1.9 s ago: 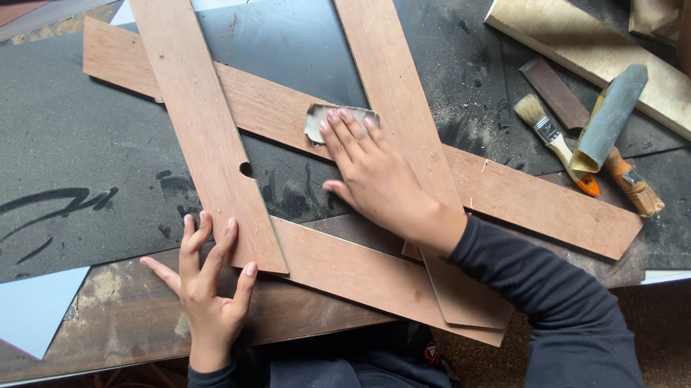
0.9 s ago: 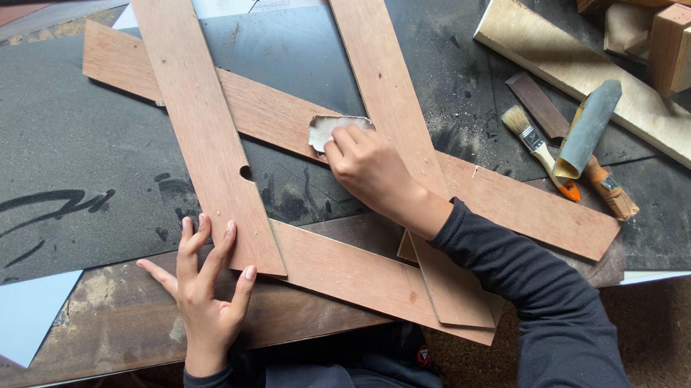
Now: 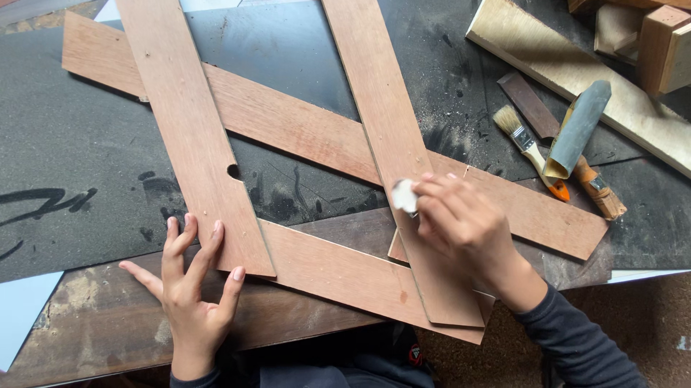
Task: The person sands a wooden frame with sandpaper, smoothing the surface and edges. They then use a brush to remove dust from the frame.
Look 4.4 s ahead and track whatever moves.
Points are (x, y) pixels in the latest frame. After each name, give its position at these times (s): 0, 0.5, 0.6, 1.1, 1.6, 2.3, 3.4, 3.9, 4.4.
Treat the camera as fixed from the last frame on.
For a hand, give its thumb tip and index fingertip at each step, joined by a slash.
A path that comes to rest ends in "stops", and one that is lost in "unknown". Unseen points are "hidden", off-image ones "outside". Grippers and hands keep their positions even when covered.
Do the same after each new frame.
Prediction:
small worn piece of pale sandpaper: (408, 197) (407, 181) (405, 157) (415, 167) (395, 106) (390, 86) (403, 111) (408, 119) (426, 163)
right hand: (419, 211)/(423, 201) (394, 224)/(387, 184) (389, 205)/(384, 163) (395, 227)/(392, 174) (370, 163)/(374, 110) (366, 141)/(370, 94) (377, 164)/(382, 116) (382, 174)/(387, 124) (397, 221)/(405, 170)

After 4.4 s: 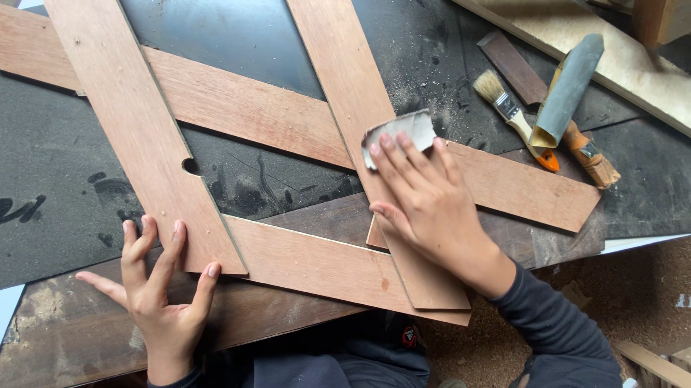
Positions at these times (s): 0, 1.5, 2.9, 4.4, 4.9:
small worn piece of pale sandpaper: (398, 138) (411, 181) (421, 207) (411, 197) (393, 231)
left hand: (220, 265)/(185, 229) (399, 314)/(399, 255) (397, 295)/(396, 248) (401, 247)/(389, 194) (395, 276)/(395, 226)
right hand: (371, 204)/(376, 147) (391, 249)/(385, 194) (401, 263)/(400, 218) (406, 241)/(403, 203) (410, 257)/(409, 243)

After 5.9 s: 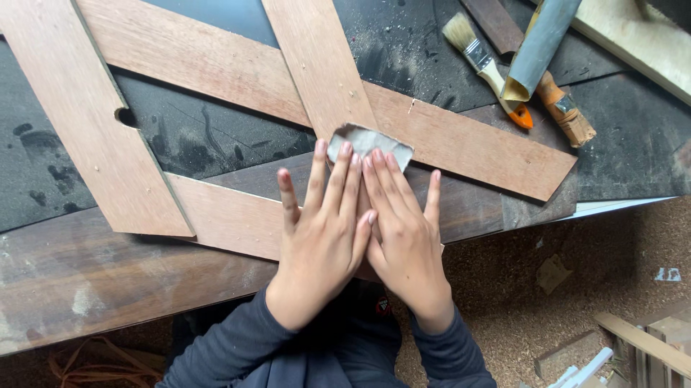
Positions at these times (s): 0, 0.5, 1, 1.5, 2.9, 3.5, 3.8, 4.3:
small worn piece of pale sandpaper: (369, 150) (379, 199) (370, 216) (372, 234) (382, 217) (325, 215) (335, 227) (335, 212)
left hand: (369, 210)/(350, 156) (374, 239)/(369, 197) (377, 274)/(359, 211) (386, 296)/(362, 228) (410, 297)/(371, 214) (352, 276)/(320, 208) (371, 287)/(336, 209) (377, 268)/(329, 189)
right hand: (369, 211)/(371, 158) (380, 240)/(383, 214) (365, 272)/(373, 221) (369, 283)/(375, 237) (369, 271)/(388, 219) (328, 286)/(334, 218) (354, 287)/(350, 243) (357, 279)/(351, 228)

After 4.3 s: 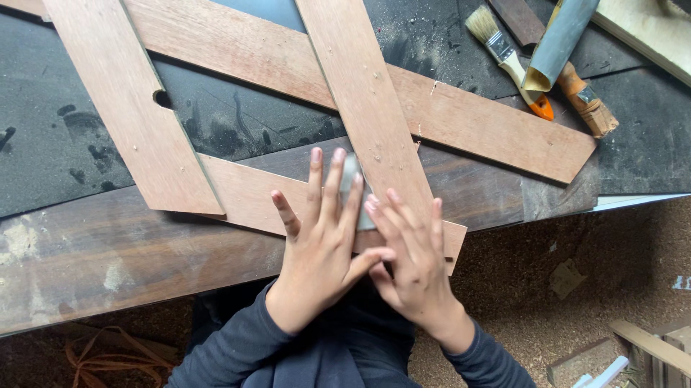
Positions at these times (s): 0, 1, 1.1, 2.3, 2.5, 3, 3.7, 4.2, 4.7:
small worn piece of pale sandpaper: (355, 191) (354, 198) (351, 194) (365, 196) (364, 193) (354, 203) (361, 243) (331, 240) (314, 222)
left hand: (395, 246)/(350, 170) (410, 265)/(352, 184) (415, 272)/(353, 188) (423, 267)/(353, 184) (424, 263)/(354, 179) (372, 253)/(353, 194) (377, 288)/(360, 224) (339, 278)/(326, 225) (324, 264)/(310, 211)
right hand: (374, 259)/(371, 207) (377, 258)/(377, 220) (375, 262)/(375, 224) (378, 260)/(379, 224) (380, 259)/(380, 224) (364, 271)/(361, 228) (360, 299)/(374, 237) (338, 291)/(345, 233) (326, 274)/(331, 218)

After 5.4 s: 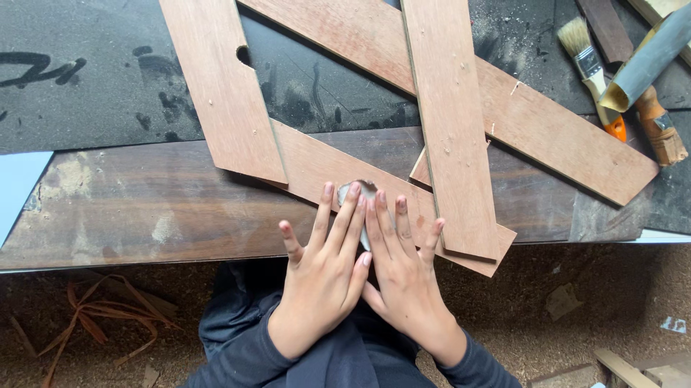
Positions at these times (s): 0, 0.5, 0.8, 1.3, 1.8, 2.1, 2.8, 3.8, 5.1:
small worn piece of pale sandpaper: (357, 208) (354, 188) (346, 206) (344, 177) (334, 197) (320, 168) (305, 157) (312, 154) (248, 176)
left hand: (367, 250)/(359, 194) (365, 232)/(352, 175) (359, 246)/(344, 192) (354, 219)/(338, 164) (351, 236)/(331, 182) (338, 211)/(315, 155) (327, 192)/(299, 140) (346, 197)/(307, 143) (263, 240)/(251, 181)
right hand: (359, 267)/(377, 203) (355, 244)/(369, 184) (353, 263)/(363, 200) (354, 228)/(358, 171) (347, 251)/(351, 189) (332, 219)/(336, 163) (321, 215)/(321, 155) (328, 217)/(327, 160) (286, 208)/(266, 186)

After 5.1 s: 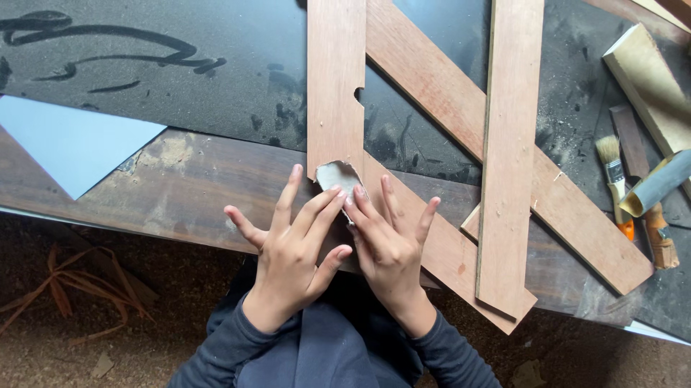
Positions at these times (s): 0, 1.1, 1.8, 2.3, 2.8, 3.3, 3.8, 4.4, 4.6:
small worn piece of pale sandpaper: (340, 185) (330, 143) (327, 138) (335, 135) (330, 121) (330, 93) (335, 75) (338, 68) (340, 53)
left hand: (350, 244)/(341, 191) (348, 207)/(334, 158) (348, 194)/(340, 144) (349, 201)/(330, 144) (352, 188)/(323, 128) (360, 159)/(322, 95) (363, 144)/(327, 79) (371, 144)/(331, 72) (375, 132)/(334, 58)
right hand: (355, 222)/(347, 198) (341, 207)/(347, 155) (347, 185)/(353, 136) (338, 191)/(350, 134) (329, 182)/(339, 120) (328, 149)/(337, 87) (333, 133)/(345, 70) (336, 126)/(345, 61) (341, 117)/(350, 49)

